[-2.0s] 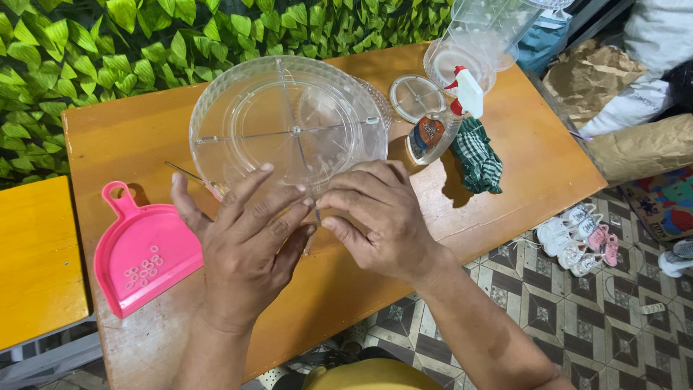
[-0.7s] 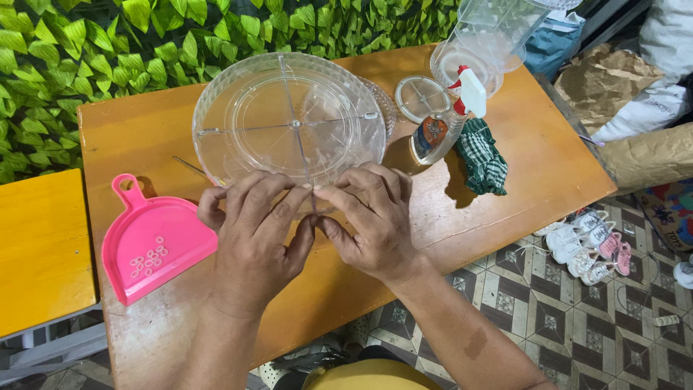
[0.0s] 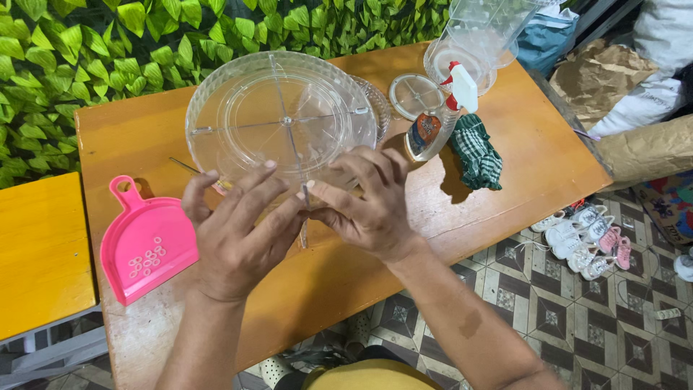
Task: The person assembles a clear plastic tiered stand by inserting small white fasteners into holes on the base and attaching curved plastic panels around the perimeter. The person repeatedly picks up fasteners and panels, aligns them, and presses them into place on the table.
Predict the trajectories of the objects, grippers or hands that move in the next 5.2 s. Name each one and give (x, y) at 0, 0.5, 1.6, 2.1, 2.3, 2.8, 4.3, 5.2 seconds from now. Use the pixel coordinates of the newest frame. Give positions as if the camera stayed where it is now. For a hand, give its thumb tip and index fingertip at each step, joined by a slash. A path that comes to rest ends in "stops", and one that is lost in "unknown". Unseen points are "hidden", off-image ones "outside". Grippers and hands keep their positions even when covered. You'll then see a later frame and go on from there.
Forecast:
clear plastic stand with round base and crossed panels: (284, 125) (285, 131) (284, 142) (312, 135) (312, 135) (312, 135) (282, 138) (269, 138)
small white ring fastener: (304, 191) (360, 127) stops
small white ring fastener: hidden hidden hidden hidden hidden (197, 222) (307, 193) (305, 215)
left hand: (304, 205)/(300, 196) (248, 220)/(206, 198) (306, 239)/(286, 222) (171, 269)/(167, 259) (140, 275)/(137, 266) (148, 262)/(142, 251) (282, 227)/(280, 196) (280, 227)/(280, 224)
right hand: (301, 215)/(308, 185) (295, 237)/(322, 182) (339, 176)/(342, 148) (198, 250)/(200, 243) (174, 221)/(174, 214) (172, 223)/(176, 219) (294, 202)/(297, 194) (289, 226)/(296, 224)

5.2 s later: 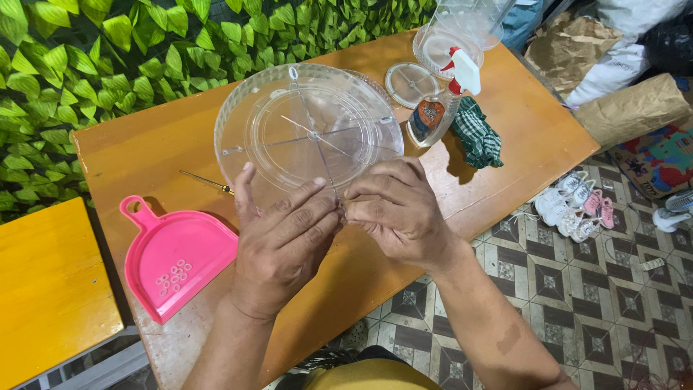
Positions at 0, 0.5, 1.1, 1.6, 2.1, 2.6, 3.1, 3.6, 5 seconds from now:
clear plastic stand with round base and crossed panels: (310, 136) (315, 142) (335, 145) (330, 146) stops
small white ring fastener: (341, 208) (411, 132) (411, 132) (411, 132) (401, 139) (412, 137) stops
small white ring fastener: hidden hidden hidden hidden hidden hidden hidden (203, 242) (346, 280)
left hand: (338, 220)/(341, 215) (255, 187)/(204, 152) (337, 228)/(325, 201) (349, 241)/(322, 213) (380, 239)/(363, 218) (365, 244)/(354, 222) (194, 295)/(190, 288) (169, 294)/(167, 291) (343, 282)/(341, 277)
right hand: (346, 217)/(353, 215) (321, 249)/(348, 202) (379, 183)/(378, 160) (381, 175)/(420, 128) (406, 142)/(402, 133) (425, 163)/(427, 149) (223, 286)/(220, 281) (200, 247)/(202, 238) (349, 280)/(353, 276)

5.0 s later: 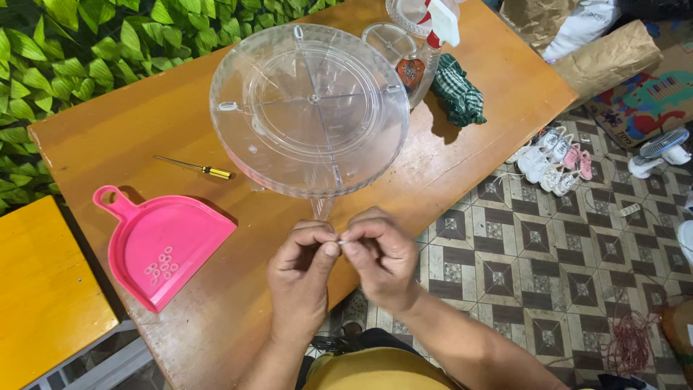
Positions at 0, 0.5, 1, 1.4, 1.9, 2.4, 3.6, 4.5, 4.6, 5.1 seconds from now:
small white ring fastener: (340, 242) (340, 164) (343, 172) (341, 180) (338, 176) (337, 175) (323, 167) stops
left hand: (337, 244)/(334, 239) (338, 195)/(327, 156) (339, 193)/(338, 176) (341, 194)/(341, 186) (330, 196)/(329, 166) (330, 196)/(329, 171) (268, 184)/(234, 150) (324, 202)/(314, 190) (325, 203)/(313, 190) (231, 225)/(219, 208)
right hand: (343, 241)/(346, 237) (348, 163)/(349, 156) (350, 189)/(354, 170) (345, 190)/(355, 184) (341, 192)/(345, 167) (336, 194)/(344, 169) (344, 214)/(383, 175) (368, 141)/(365, 124) (365, 145)/(364, 124) (298, 233)/(299, 232)

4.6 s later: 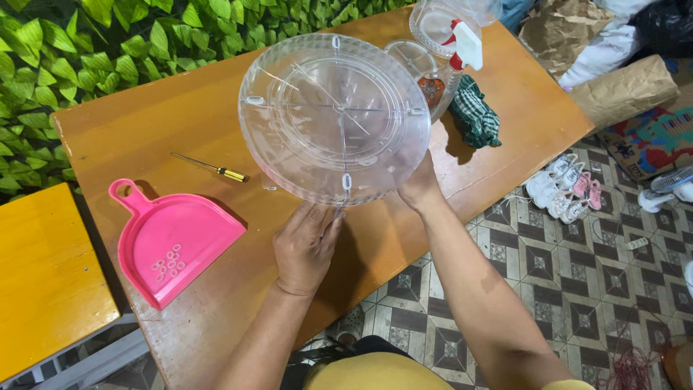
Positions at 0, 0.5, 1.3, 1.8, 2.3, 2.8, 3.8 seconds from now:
clear plastic stand with round base and crossed panels: (335, 121) (333, 121) (333, 121) (326, 122) (397, 132) (377, 180) (359, 160)
left hand: (341, 212)/(331, 198) (247, 227)/(237, 209) (283, 264)/(270, 228) (325, 231)/(314, 205) (314, 188)/(326, 181) (279, 108)/(292, 115) (286, 209)/(283, 197)
right hand: (384, 157)/(384, 136) (312, 240)/(314, 239) (390, 199)/(409, 186) (372, 177)/(371, 157) (420, 121)/(402, 120) (379, 124)/(370, 140) (366, 152)/(365, 104)

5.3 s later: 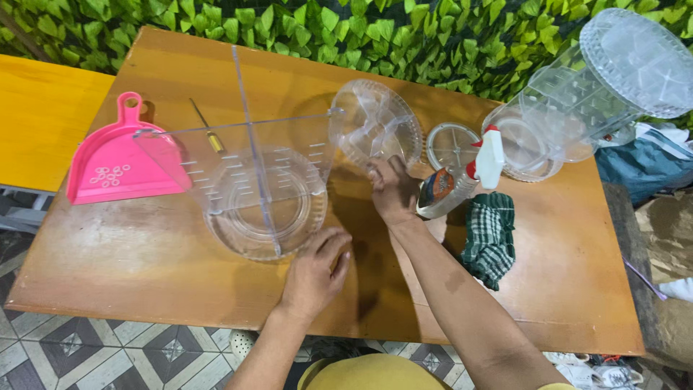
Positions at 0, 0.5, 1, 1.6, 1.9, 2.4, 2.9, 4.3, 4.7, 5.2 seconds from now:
clear plastic stand with round base and crossed panels: (260, 179) (260, 179) (260, 179) (260, 179) (260, 179) (260, 179) (260, 179) (248, 201) (250, 198) (241, 198)
clear round compartment tray: (375, 128) (367, 48) (262, 100) (258, 101) (248, 98) (257, 108) (262, 115) (260, 117) (262, 116) (269, 112)
left hand: (346, 255)/(346, 238) (337, 238)/(349, 228) (207, 202)/(167, 151) (229, 200)/(186, 152) (218, 195)/(175, 146) (222, 188)/(187, 149) (223, 190)/(191, 156) (251, 202)/(229, 171) (211, 196)/(209, 185) (205, 187)/(203, 167)
right hand: (375, 171)/(371, 164) (428, 145)/(434, 143) (379, 181)/(365, 188) (335, 205)/(354, 169) (327, 206)/(341, 171) (329, 201)/(343, 168) (318, 229)/(348, 201) (292, 223)/(295, 213) (284, 224)/(296, 200) (320, 206)/(324, 188)

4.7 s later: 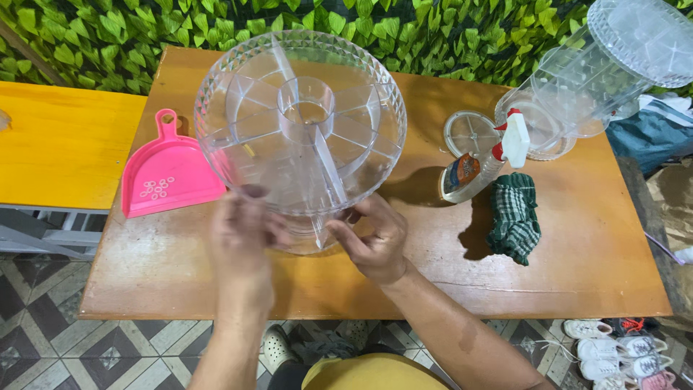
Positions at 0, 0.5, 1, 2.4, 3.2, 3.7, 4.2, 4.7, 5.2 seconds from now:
clear round compartment tray: (301, 119) (301, 115) (331, 123) (334, 121) (354, 123) (339, 117) (351, 117) (339, 101) (326, 110)
left hand: (258, 198)/(252, 187) (247, 189)/(245, 170) (316, 222)/(310, 197) (269, 154)/(273, 144) (307, 225)/(290, 202) (319, 208)/(320, 184) (278, 146)/(283, 124) (274, 180)/(273, 166) (267, 195)/(255, 174)
right hand: (326, 220)/(338, 198) (353, 203)/(357, 185) (381, 167)/(390, 148) (313, 219)/(329, 199) (370, 204)/(391, 191) (326, 217)/(336, 200) (314, 210)/(329, 191) (367, 191)/(376, 162) (365, 183)/(370, 161)

